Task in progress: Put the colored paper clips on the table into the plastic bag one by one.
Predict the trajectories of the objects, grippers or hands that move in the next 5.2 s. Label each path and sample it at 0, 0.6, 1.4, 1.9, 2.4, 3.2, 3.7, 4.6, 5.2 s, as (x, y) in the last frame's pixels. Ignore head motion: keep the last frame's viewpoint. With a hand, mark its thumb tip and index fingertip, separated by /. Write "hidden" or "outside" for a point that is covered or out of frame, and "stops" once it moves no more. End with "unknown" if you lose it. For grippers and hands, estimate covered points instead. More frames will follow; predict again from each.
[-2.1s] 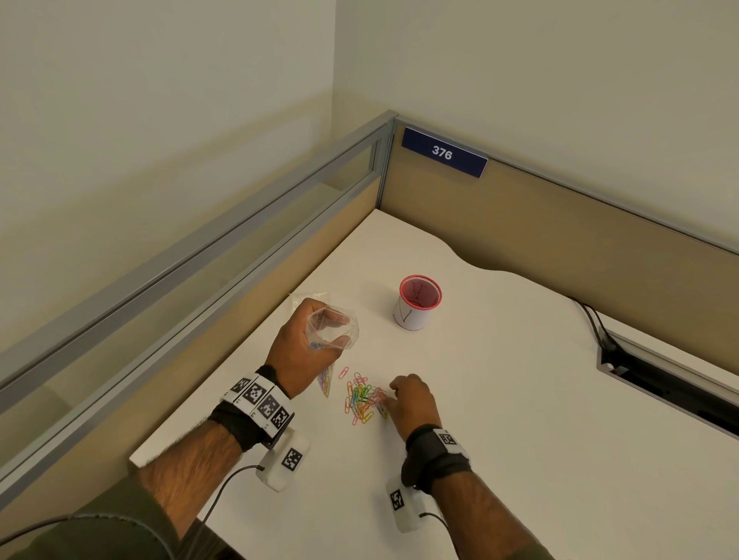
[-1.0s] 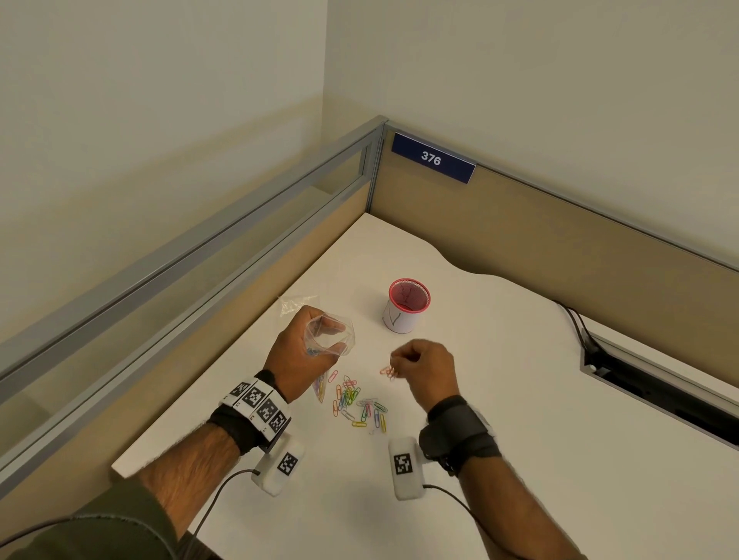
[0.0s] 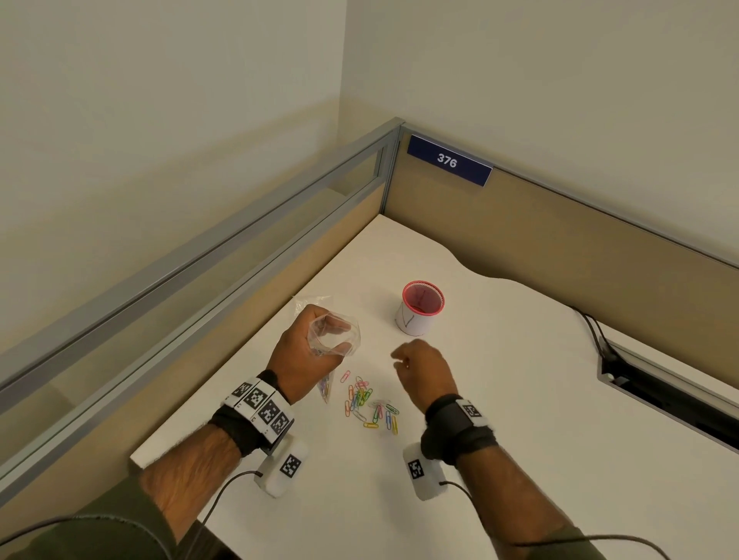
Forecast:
clear plastic zip bag: (331, 348) (318, 338) (333, 343) (338, 343) (349, 342) (334, 342) stops
bunch of colored paper clips: (367, 404) (354, 404) (363, 397) (387, 359) (372, 313) hidden hidden hidden hidden
bunch of colored paper clips: hidden hidden hidden (389, 418) (389, 418) (389, 418) (375, 411) (384, 414) (388, 412)
left hand: (347, 349)/(337, 325) (335, 338)/(324, 314) (350, 343)/(338, 319) (353, 344)/(342, 320) (364, 345)/(355, 319) (350, 342)/(339, 318) stops
right hand: (397, 365)/(390, 357) (371, 410)/(358, 389) (379, 400)/(378, 402) (398, 370)/(395, 365) (375, 315)/(370, 313) (401, 427)/(407, 401) (378, 402)/(373, 390) (373, 434)/(386, 402) (394, 399)/(390, 396)

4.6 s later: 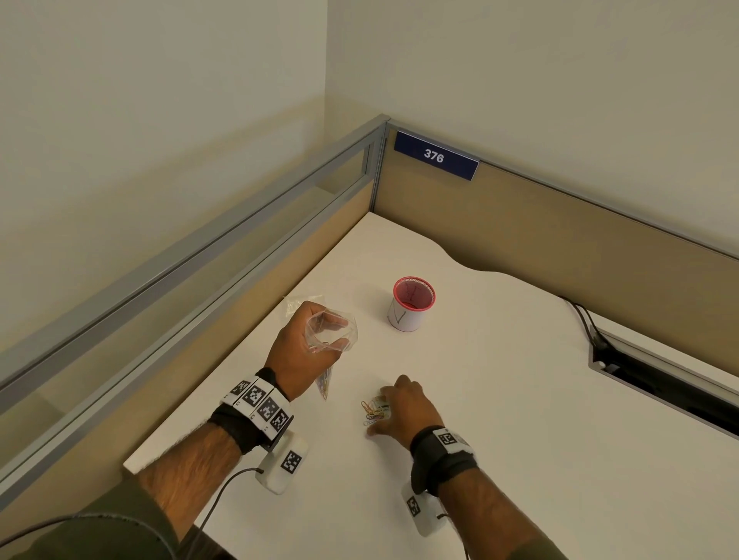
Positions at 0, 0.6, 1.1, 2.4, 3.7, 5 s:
bunch of colored paper clips: (376, 410) (381, 408) (392, 320) hidden hidden hidden
right hand: (368, 431)/(380, 399) (387, 395)/(384, 392) (389, 327)/(389, 321) (367, 401)/(375, 393) (384, 404)/(382, 407) (389, 357)/(391, 351)

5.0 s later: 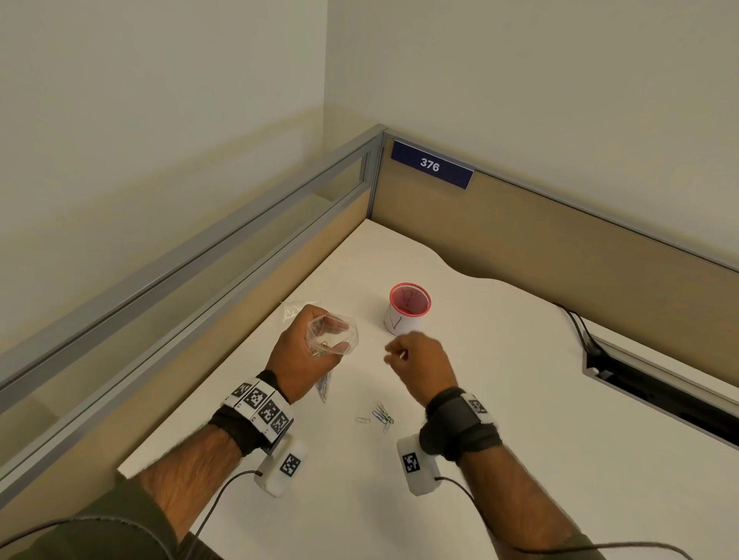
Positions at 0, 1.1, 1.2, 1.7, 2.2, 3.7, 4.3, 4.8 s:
green paper clips: (383, 416) (386, 342) (378, 329) hidden hidden hidden hidden hidden
white paper clip: hidden (381, 435) (381, 435) hidden hidden hidden (365, 326) hidden
right hand: (385, 362)/(387, 355) (385, 347)/(387, 349) (376, 321)/(376, 321) (381, 318)/(376, 313) (385, 425)/(378, 417) (390, 414)/(386, 414) (368, 324)/(368, 326) (388, 394)/(387, 393)

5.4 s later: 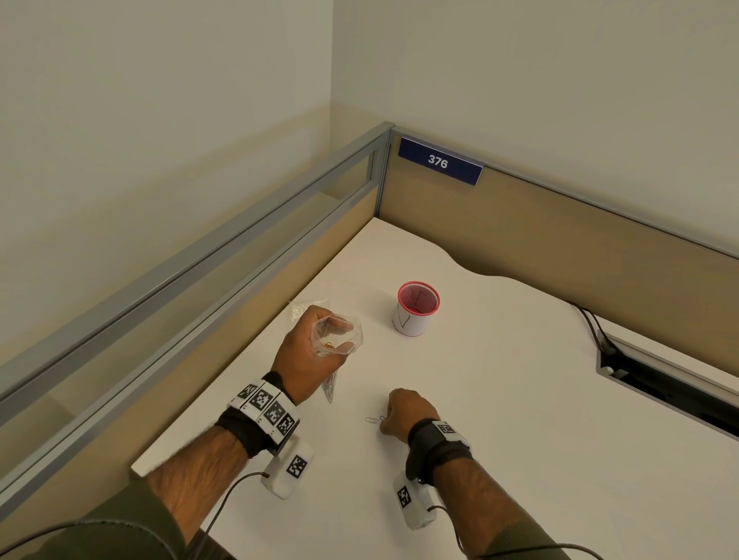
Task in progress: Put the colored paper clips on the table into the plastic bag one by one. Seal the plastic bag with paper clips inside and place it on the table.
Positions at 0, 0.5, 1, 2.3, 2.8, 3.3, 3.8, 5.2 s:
clear plastic zip bag: (335, 349) (338, 350) (341, 351) (334, 349) (341, 352) (336, 353) (323, 349) (354, 339)
white paper clip: (372, 420) (372, 420) (372, 420) hidden (380, 331) hidden hidden hidden
left hand: (352, 347)/(339, 325) (355, 348)/(343, 326) (358, 351)/(346, 328) (351, 349)/(338, 326) (357, 351)/(347, 327) (358, 352)/(344, 324) (334, 339)/(321, 291) (335, 310)/(337, 306)
right hand: (385, 425)/(391, 411) (391, 427)/(392, 417) (391, 357)/(384, 353) (379, 410)/(380, 408) (382, 333)/(384, 333) (337, 368)/(340, 345) (344, 311)/(338, 316) (383, 321)/(377, 323)

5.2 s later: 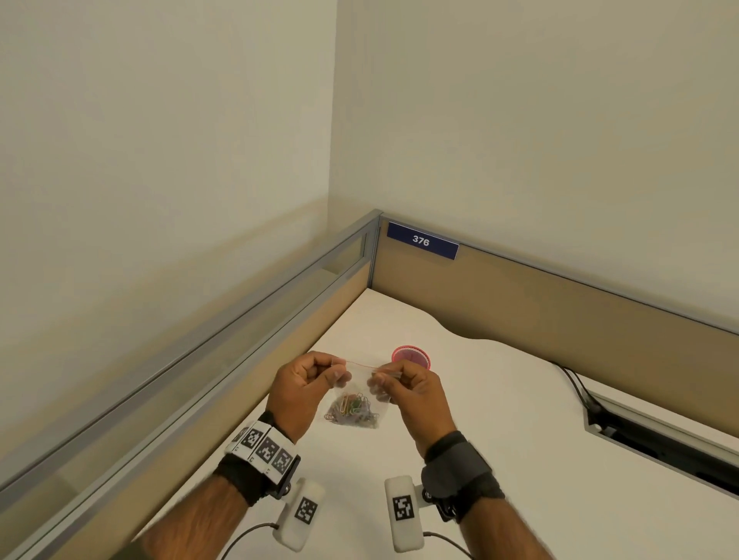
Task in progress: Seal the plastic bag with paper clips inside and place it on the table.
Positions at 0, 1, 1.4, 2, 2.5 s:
clear plastic zip bag: (354, 396) (335, 401) (333, 403) (337, 407) (343, 403)
left hand: (338, 370)/(339, 366) (335, 377)/(333, 375) (331, 378)/(331, 376) (328, 382)/(327, 381) (318, 374)/(318, 376)
right hand: (380, 379)/(375, 380) (353, 376)/(354, 369) (336, 374)/(340, 373) (352, 385)/(357, 385) (378, 387)/(382, 388)

